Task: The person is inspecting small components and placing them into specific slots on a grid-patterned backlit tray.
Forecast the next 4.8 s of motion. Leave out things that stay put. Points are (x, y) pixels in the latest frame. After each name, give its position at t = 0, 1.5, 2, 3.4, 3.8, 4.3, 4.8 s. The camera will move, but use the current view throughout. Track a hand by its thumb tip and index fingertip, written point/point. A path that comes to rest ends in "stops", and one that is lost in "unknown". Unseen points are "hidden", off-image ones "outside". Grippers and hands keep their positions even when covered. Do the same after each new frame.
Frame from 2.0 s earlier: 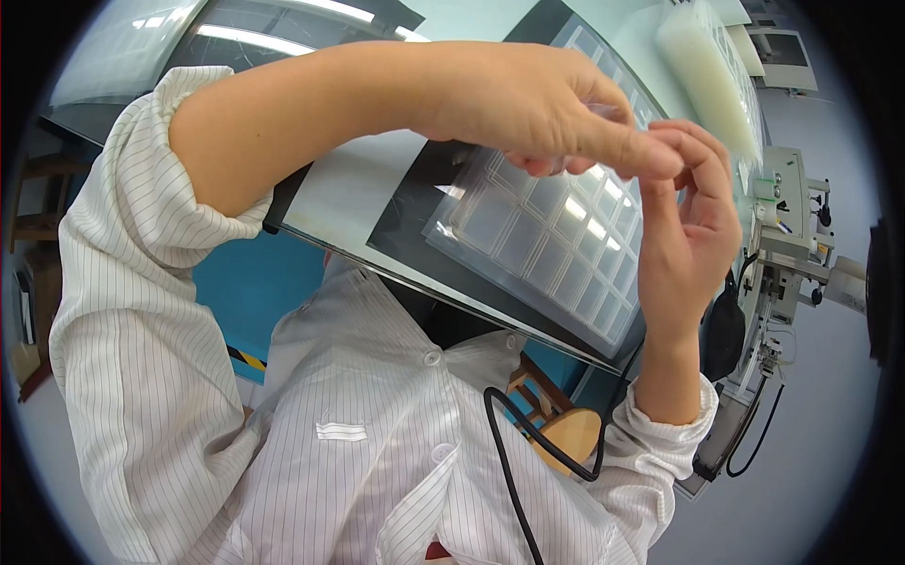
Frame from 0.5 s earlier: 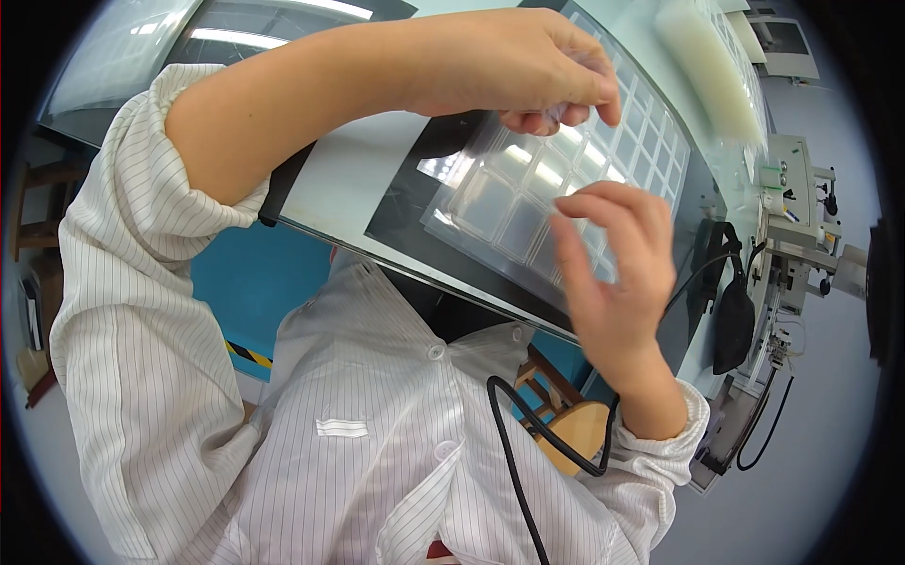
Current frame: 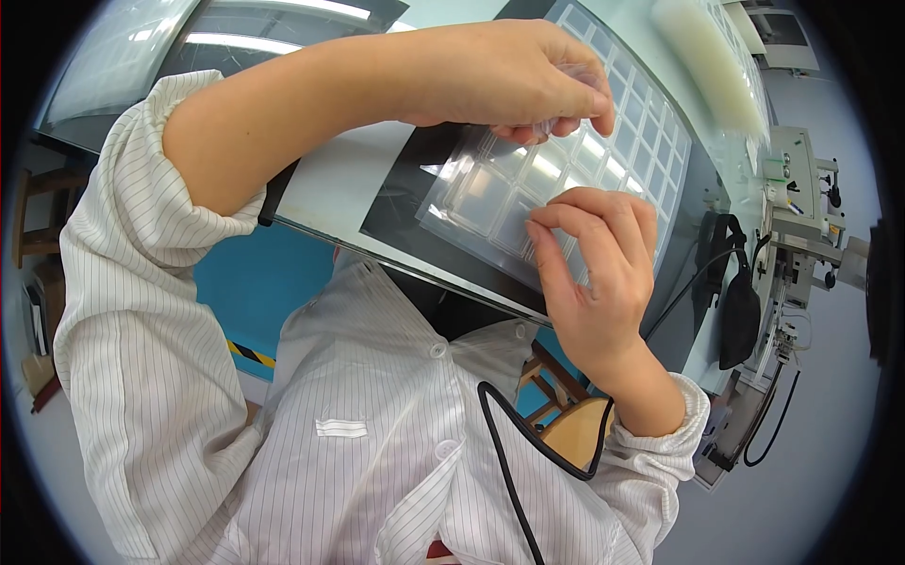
bunch of clear film scraps: (563, 102) (590, 118) (582, 106) (578, 118) (587, 153) (540, 62) (536, 73)
left hand: (610, 107)/(593, 131) (636, 173)/(605, 156) (624, 146)/(596, 146) (619, 140)/(610, 158) (630, 225)/(591, 213) (597, 34)/(589, 57) (605, 48)/(590, 73)
right hand: (539, 228)/(547, 212) (597, 240)/(614, 228) (567, 242)/(570, 222) (592, 261)/(602, 247) (635, 202)/(643, 184) (511, 194)/(511, 177) (507, 194)/(513, 176)

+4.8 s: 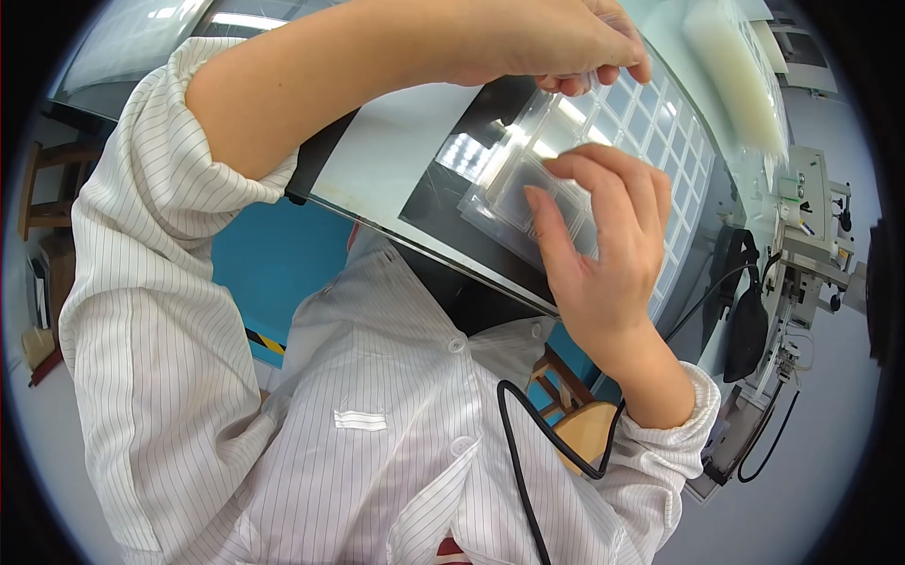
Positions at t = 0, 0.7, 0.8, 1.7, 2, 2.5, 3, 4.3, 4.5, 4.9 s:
bunch of clear film scraps: (577, 79) (625, 134) (580, 80) outside outside hidden hidden hidden hidden hidden
thin clear plastic grid sheet: (601, 136) (601, 136) (601, 136) (601, 136) (601, 136) (601, 136) (601, 136) (667, 205) (667, 192) outside
left hand: (647, 62)/(629, 84) (685, 141)/(657, 156) (649, 60)/(630, 90) outside outside unknown
right hand: (543, 196)/(552, 178) (645, 268)/(652, 252) (632, 286)/(641, 271) (617, 291)/(635, 283) (604, 299)/(630, 293) (559, 345)/(588, 331) (576, 348)/(599, 335) (602, 326)/(617, 321) (651, 304)/(685, 287) (603, 300)/(647, 247)

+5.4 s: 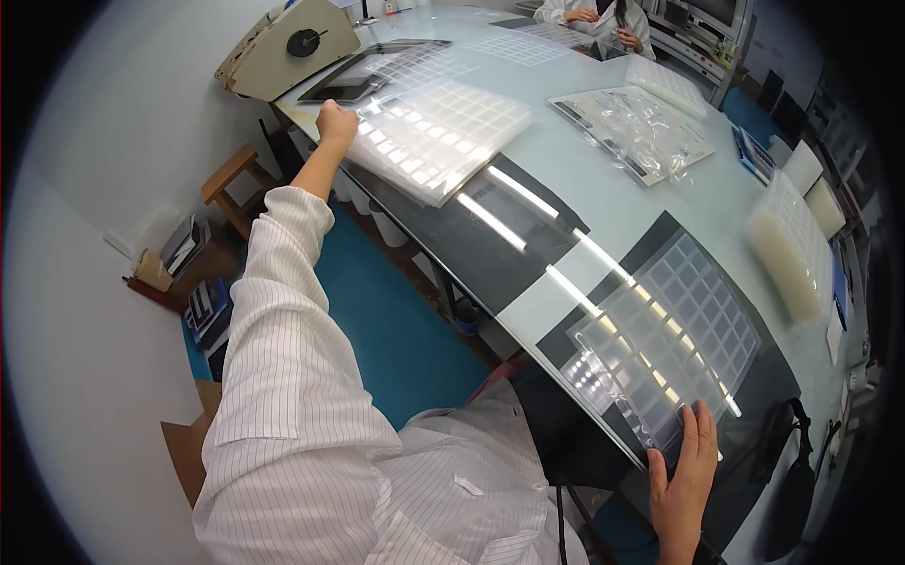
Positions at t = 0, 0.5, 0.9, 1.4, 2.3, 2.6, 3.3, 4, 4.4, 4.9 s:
thin clear plastic grid sheet: (436, 136) (433, 136) (458, 135) stops
clear grid tray with components: (662, 339) (662, 339) (656, 342) (662, 347) (655, 359) stops
left hand: (348, 111)/(341, 113) (350, 126)/(342, 115) (607, 238)/(601, 231) (636, 296)/(641, 277) (711, 299)/(714, 300) (713, 305)/(716, 303) (722, 268)/(719, 285) (718, 270)/(720, 286) (714, 270)/(719, 282) (731, 283)/(736, 295)
right hand: (656, 458)/(693, 414) (645, 459)/(692, 407) (731, 387)/(739, 382) (738, 359)/(749, 345) (749, 332)/(751, 329) (751, 331)/(755, 328) (738, 320)/(741, 317) (739, 324)/(744, 315) (740, 323)/(744, 318) (745, 292)/(745, 286)

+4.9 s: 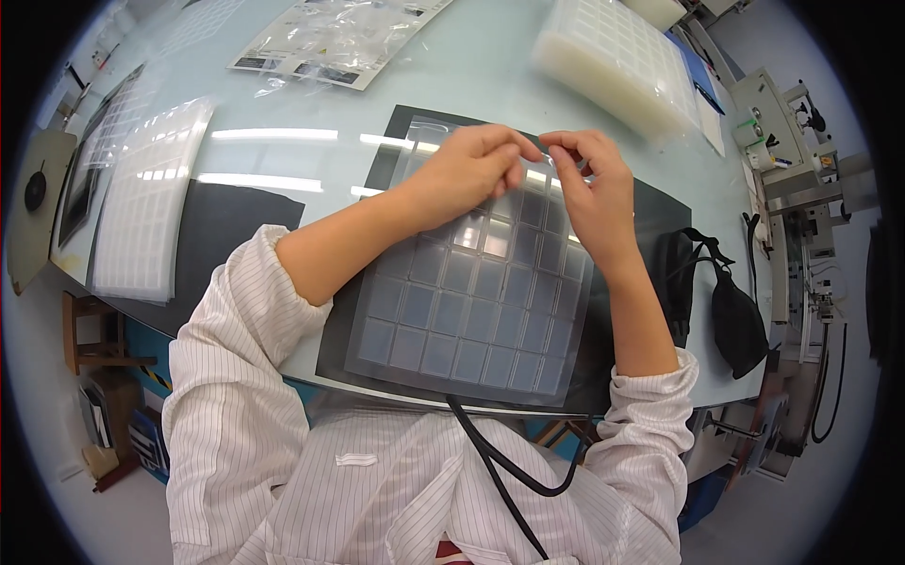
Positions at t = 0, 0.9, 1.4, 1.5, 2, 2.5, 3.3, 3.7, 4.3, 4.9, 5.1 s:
left hand: (521, 152)/(538, 158) (511, 129)/(525, 150) (462, 111)/(482, 114) (472, 121)/(492, 125) (504, 127)/(513, 142) (456, 112)/(479, 105) (453, 80)/(471, 93) (438, 97)/(463, 86) (479, 86)/(489, 113) (436, 76)/(458, 81) (440, 76)/(462, 82)
right hand: (549, 152)/(546, 143) (539, 166)/(542, 155) (516, 169)/(520, 161) (520, 163)/(524, 156) (516, 142)/(519, 132) (496, 155)/(497, 146) (479, 137)/(478, 129) (469, 145)/(471, 138) (476, 98)/(480, 92) (446, 142)/(448, 136) (447, 136)/(448, 129)

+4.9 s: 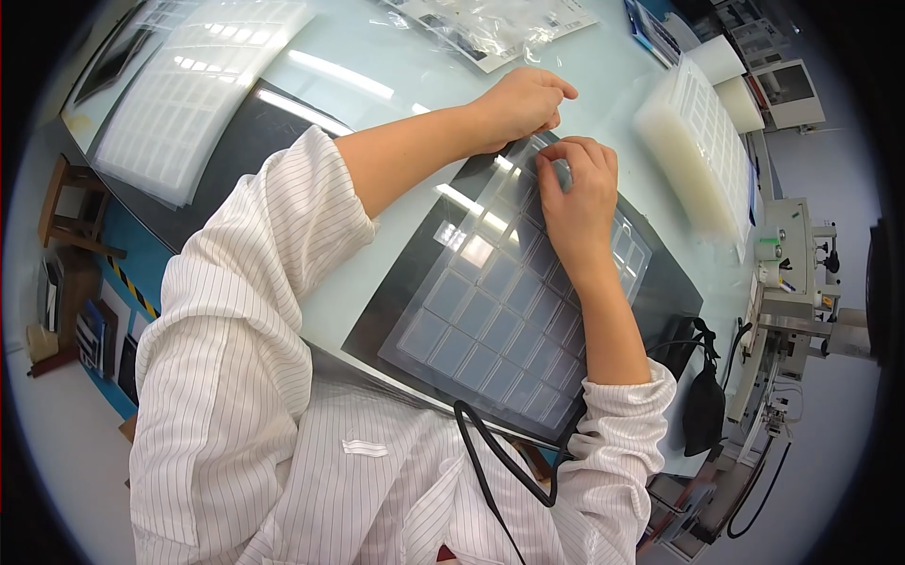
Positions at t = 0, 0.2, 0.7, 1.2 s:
left hand: (563, 95)/(575, 107) (567, 97)/(579, 111) (586, 97)/(584, 127) (587, 106)/(577, 133)
right hand: (544, 160)/(549, 156) (548, 155)/(553, 150) (541, 186)/(549, 174) (530, 193)/(533, 182)

